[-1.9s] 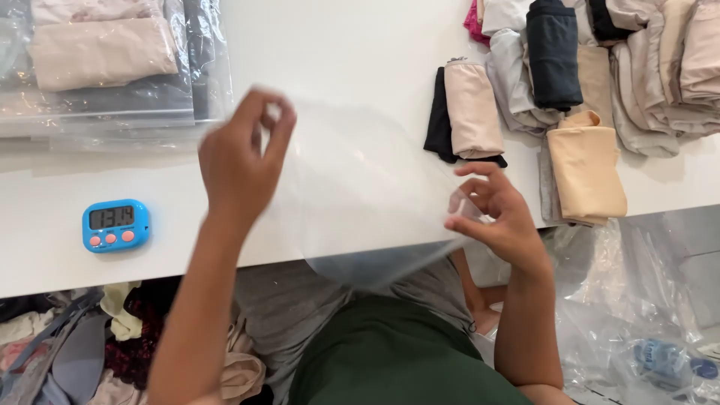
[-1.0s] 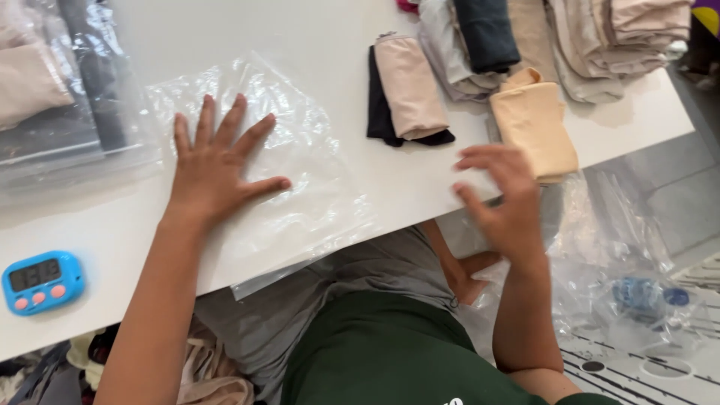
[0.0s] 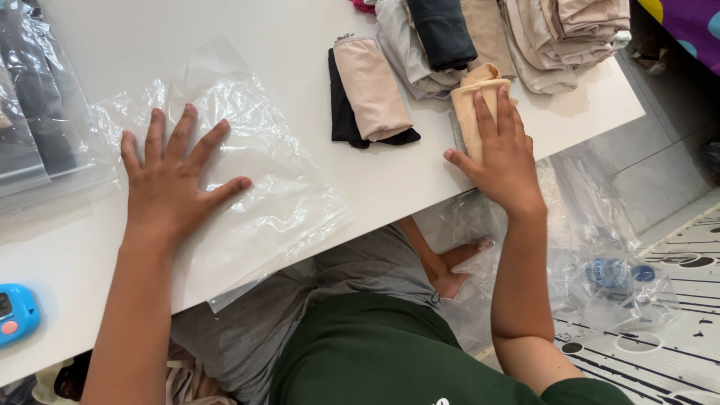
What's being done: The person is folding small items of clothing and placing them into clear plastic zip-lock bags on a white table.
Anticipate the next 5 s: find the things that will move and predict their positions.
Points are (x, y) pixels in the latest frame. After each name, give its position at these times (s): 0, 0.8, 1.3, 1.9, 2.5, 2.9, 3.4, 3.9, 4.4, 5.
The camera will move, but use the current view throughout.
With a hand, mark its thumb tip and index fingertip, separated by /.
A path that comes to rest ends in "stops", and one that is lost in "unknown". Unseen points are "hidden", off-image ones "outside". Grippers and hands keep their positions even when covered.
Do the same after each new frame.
clear plastic zip-lock bag: (223, 186) (223, 186) (223, 186) (223, 186) (223, 186) (202, 169) (207, 178) (196, 181) (205, 198) (202, 209)
pale pink folded underwear with flower tag: (372, 89) (372, 89) (368, 81) (324, 199) (376, 230) (378, 234) (323, 266) (339, 261) (314, 231) (297, 216)
left hand: (249, 182)/(227, 124) (250, 182)/(227, 124) (262, 163)/(224, 112) (326, 214)/(310, 180) (288, 276)/(269, 245) (254, 259)/(254, 264) (274, 262)/(268, 265) (229, 240)/(235, 246) (311, 271)/(307, 275) (311, 285)/(305, 285)
right hand: (448, 152)/(477, 92) (379, 131)/(381, 83) (382, 119)/(370, 79) (358, 233)/(352, 185) (372, 230)/(364, 199) (380, 234)/(367, 197) (334, 269)/(305, 254) (343, 251)/(328, 234) (310, 229)/(305, 201) (306, 221)/(304, 211)

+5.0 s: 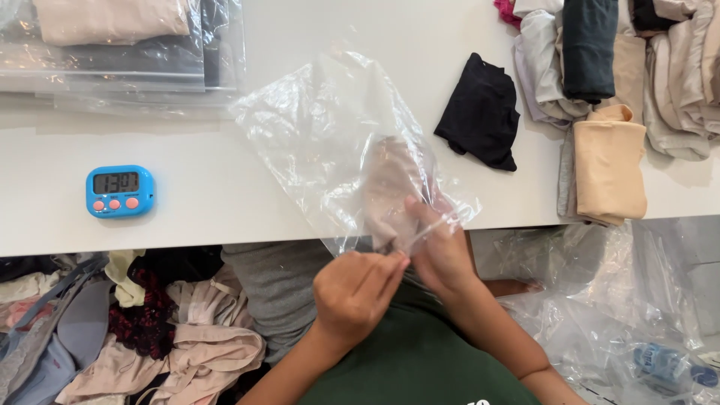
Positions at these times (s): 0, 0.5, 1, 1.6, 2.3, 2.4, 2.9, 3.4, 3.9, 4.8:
clear plastic zip-lock bag: (351, 155) (343, 165) (363, 149) (366, 147) (374, 130) (376, 128) (381, 132) (376, 129) (376, 129) (370, 130)
pale pink folded underwear with flower tag: (396, 194) (375, 206) (373, 181) (356, 149) (374, 72) stops
dark grey folded underwear: (588, 47) (588, 47) (588, 47) (588, 47) (588, 47) (588, 47) (590, 51) (647, 64) (365, 204) (496, 275)
left hand: (407, 259)/(401, 257) (414, 259)/(410, 259) (412, 257)/(407, 256) (383, 258)/(413, 213) (385, 218)/(418, 172) (386, 215)/(415, 173) (396, 241)/(417, 201) (421, 262)/(424, 205) (380, 234)/(374, 209) (383, 237)/(385, 232)
right hand: (404, 201)/(400, 191) (395, 210)/(401, 167) (404, 214)/(392, 189) (358, 220)/(350, 164) (376, 218)/(365, 184) (409, 255)/(398, 237) (573, 69)/(617, 24) (670, 77)/(673, 63) (413, 269)/(400, 209) (524, 253)/(513, 239)

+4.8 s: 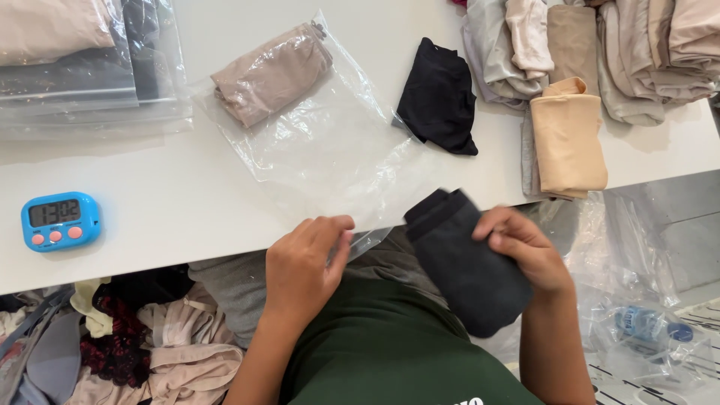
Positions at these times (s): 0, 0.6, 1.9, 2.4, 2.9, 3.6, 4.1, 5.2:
clear plastic zip-lock bag: (321, 129) (322, 127) (339, 141) (340, 143) (348, 142) stops
dark grey folded underwear: (468, 262) (399, 249) (347, 142) (338, 134) stops
peach and taupe folded underwear bundle: (568, 139) (568, 139) (568, 139) (568, 139) (577, 134) (612, 104) (446, 74) (449, 81)
light heather-grey folded underwear: (529, 155) (529, 155) (529, 155) (529, 155) (529, 155) (529, 155) (529, 155) (521, 225)
left hand: (349, 238)/(350, 232) (343, 237)/(367, 209) (369, 258)/(406, 238) (372, 255)/(403, 235) (371, 255)/(405, 235) (372, 254)/(403, 234) (366, 254)/(397, 235) (364, 258)/(399, 230)
right hand: (493, 237)/(481, 224) (427, 245)/(406, 232) (343, 216)/(332, 175) (445, 275)/(413, 253) (572, 182)/(593, 135) (653, 133)/(644, 93) (434, 135)/(441, 79) (547, 210)/(551, 189)

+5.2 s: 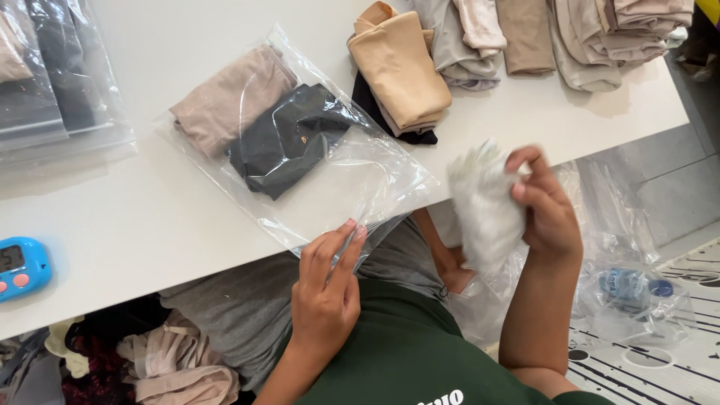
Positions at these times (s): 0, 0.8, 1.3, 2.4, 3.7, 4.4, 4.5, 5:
clear plastic zip-lock bag: (298, 146) (298, 145) (298, 150) (274, 160) (278, 164) (303, 168) stops
pale pink folded underwear with flower tag: (232, 99) (232, 99) (232, 99) (211, 84) (210, 80) (250, 87) stops
dark grey folded underwear: (288, 138) (288, 138) (288, 138) (265, 132) (264, 123) (293, 129) stops
light heather-grey folded underwear: (487, 208) (334, 190) (336, 189) (307, 191) (304, 205) (322, 201) (320, 206) (330, 201)
left hand: (334, 263)/(362, 231) (357, 258)/(376, 230) (349, 264)/(375, 235) (263, 116)/(215, 61) (278, 116)/(220, 73) (341, 168)/(321, 114) (348, 179)/(325, 119) (349, 182)/(324, 119)
right hand: (510, 190)/(512, 168) (368, 225)/(364, 175) (353, 218)/(339, 202) (240, 108)/(220, 60) (261, 201)/(256, 97) (302, 226)/(312, 148) (323, 238)/(326, 171) (428, 207)/(424, 226)

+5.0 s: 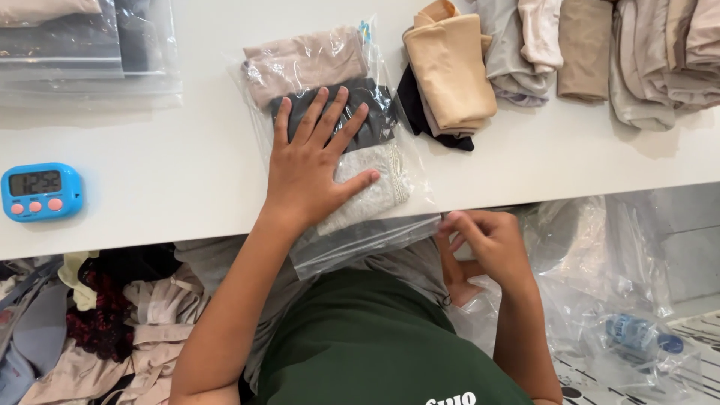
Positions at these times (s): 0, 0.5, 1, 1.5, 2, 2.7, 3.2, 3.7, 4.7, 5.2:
clear plastic zip-lock bag: (335, 152) (322, 157) (323, 158) (324, 161) (325, 163) (322, 159) stops
pale pink folded underwear with flower tag: (305, 63) (293, 69) (296, 71) (288, 75) stops
dark grey folded underwear: (332, 117) (318, 123) (320, 129) (327, 133) (320, 133) stops
light heather-grey folded underwear: (358, 189) (348, 191) (359, 194) (347, 198) (354, 207) (376, 187) (380, 183) stops
left hand: (379, 174)/(367, 107) (379, 185)/(365, 111) (405, 171)/(386, 104) (367, 36)/(355, 20) (422, 138)/(394, 73) (411, 198)/(398, 129) (409, 198)/(395, 132) stops
right hand: (451, 214)/(443, 232) (419, 233)/(405, 247) (423, 235)/(410, 249) (424, 227)/(413, 247) (424, 236)/(409, 248) (421, 230)/(415, 254) (409, 237)/(409, 254) (395, 241)/(396, 258) (381, 245)/(382, 263) (370, 250)/(375, 269)

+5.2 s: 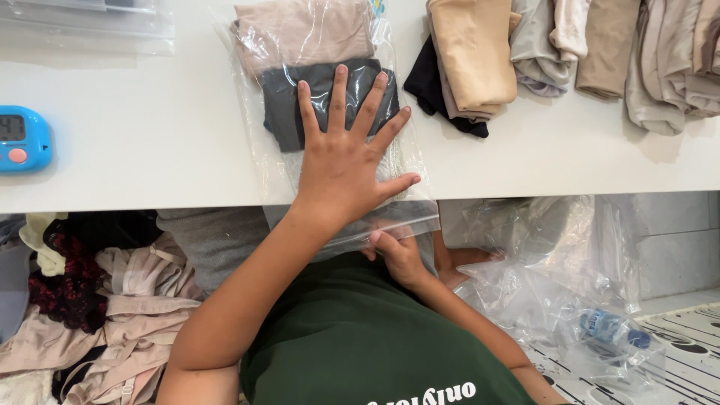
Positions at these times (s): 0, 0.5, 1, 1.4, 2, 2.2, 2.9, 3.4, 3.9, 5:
right hand: (372, 231)/(375, 250) (361, 234)/(366, 258) (350, 237)/(357, 260) (344, 233)/(352, 253) (329, 239)/(335, 256) (320, 234)/(332, 261) (306, 241)/(326, 259) (306, 253)/(311, 251) (301, 250)/(317, 265) (299, 251)/(319, 268)

